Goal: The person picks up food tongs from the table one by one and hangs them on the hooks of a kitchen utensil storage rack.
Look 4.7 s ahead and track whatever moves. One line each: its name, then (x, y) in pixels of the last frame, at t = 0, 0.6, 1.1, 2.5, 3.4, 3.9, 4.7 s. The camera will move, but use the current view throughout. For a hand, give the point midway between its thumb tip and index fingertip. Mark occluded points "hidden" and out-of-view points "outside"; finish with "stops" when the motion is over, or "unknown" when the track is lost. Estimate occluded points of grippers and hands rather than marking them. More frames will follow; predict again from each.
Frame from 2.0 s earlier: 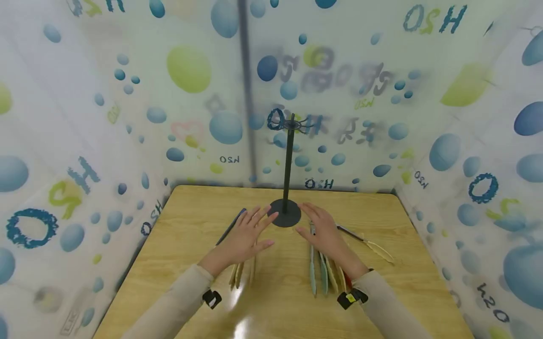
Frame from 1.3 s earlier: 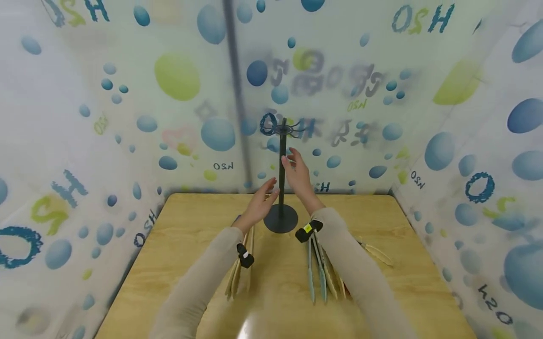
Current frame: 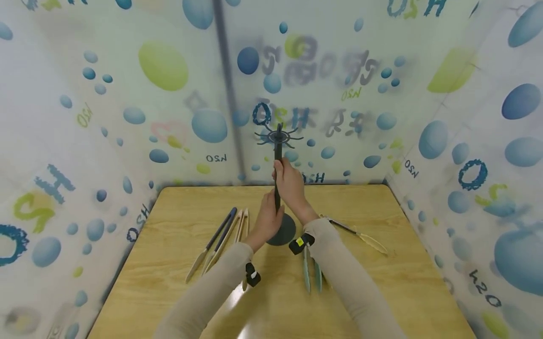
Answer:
dark blue tongs with pale tips: (215, 244) (215, 244) (215, 244) (215, 244) (209, 255) (210, 252) (205, 234)
left hand: (276, 196) (274, 201) (220, 207) (207, 238) (208, 239) (206, 235) (203, 208)
right hand: (271, 165) (271, 169) (289, 140) (268, 141) stops

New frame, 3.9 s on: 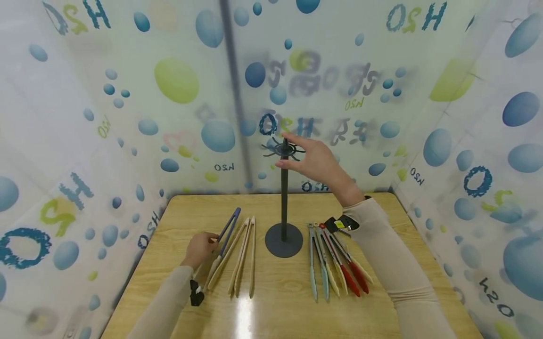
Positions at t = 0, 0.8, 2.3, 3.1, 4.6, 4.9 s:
dark blue tongs with pale tips: (223, 241) (219, 214) (239, 177) (248, 176) (255, 177) (256, 179)
left hand: (213, 241) (211, 214) (230, 179) (238, 180) (244, 183) (245, 184)

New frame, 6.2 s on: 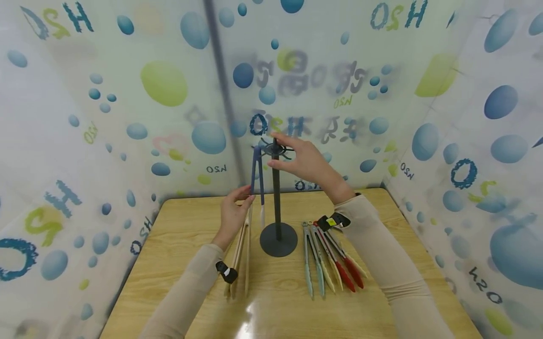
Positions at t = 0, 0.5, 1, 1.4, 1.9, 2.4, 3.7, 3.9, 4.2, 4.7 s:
pale pink tongs: (235, 256) (235, 256) (235, 256) (235, 256) (235, 256) (235, 256) (235, 256) (235, 256) (235, 256) (223, 261)
left hand: (248, 191) (249, 188) (250, 188) (250, 188) (250, 187) (243, 188) (224, 242) (224, 243) (223, 246) (221, 248)

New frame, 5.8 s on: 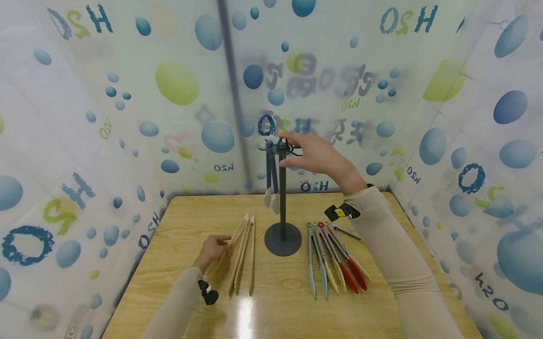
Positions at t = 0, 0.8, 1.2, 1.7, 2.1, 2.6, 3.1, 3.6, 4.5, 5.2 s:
pale pink tongs: (232, 249) (232, 223) (234, 207) (239, 190) (244, 186) (251, 183) (257, 182) (260, 182) (266, 183) (267, 183)
left hand: (226, 242) (223, 219) (224, 205) (228, 191) (233, 187) (239, 185) (243, 185) (246, 186) (254, 186) (256, 192)

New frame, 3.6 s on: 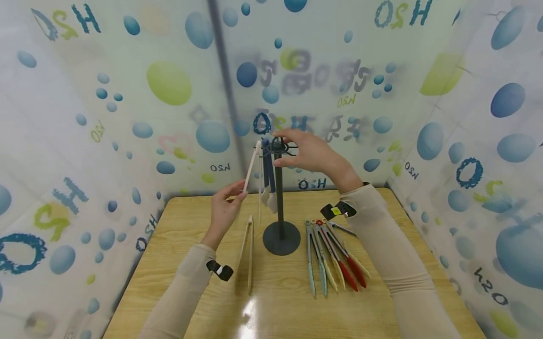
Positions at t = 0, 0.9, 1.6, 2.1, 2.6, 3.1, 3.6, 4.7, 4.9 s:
pale pink tongs: (253, 184) (259, 184) (260, 184) (262, 185) (265, 179) stops
left hand: (241, 187) (249, 186) (252, 192) (251, 193) (249, 195) (239, 205) (237, 226) (241, 246) (241, 247)

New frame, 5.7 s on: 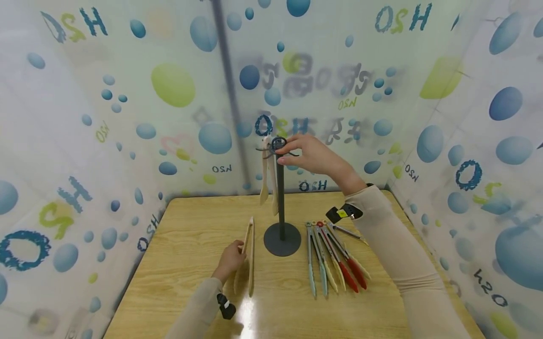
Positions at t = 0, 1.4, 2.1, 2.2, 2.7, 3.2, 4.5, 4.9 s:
cream white tongs: (246, 254) (242, 226) (238, 191) (238, 189) (242, 184) (247, 183) (261, 183) (264, 183)
left hand: (239, 249) (234, 228) (230, 200) (229, 198) (233, 193) (236, 192) (251, 193) (254, 192)

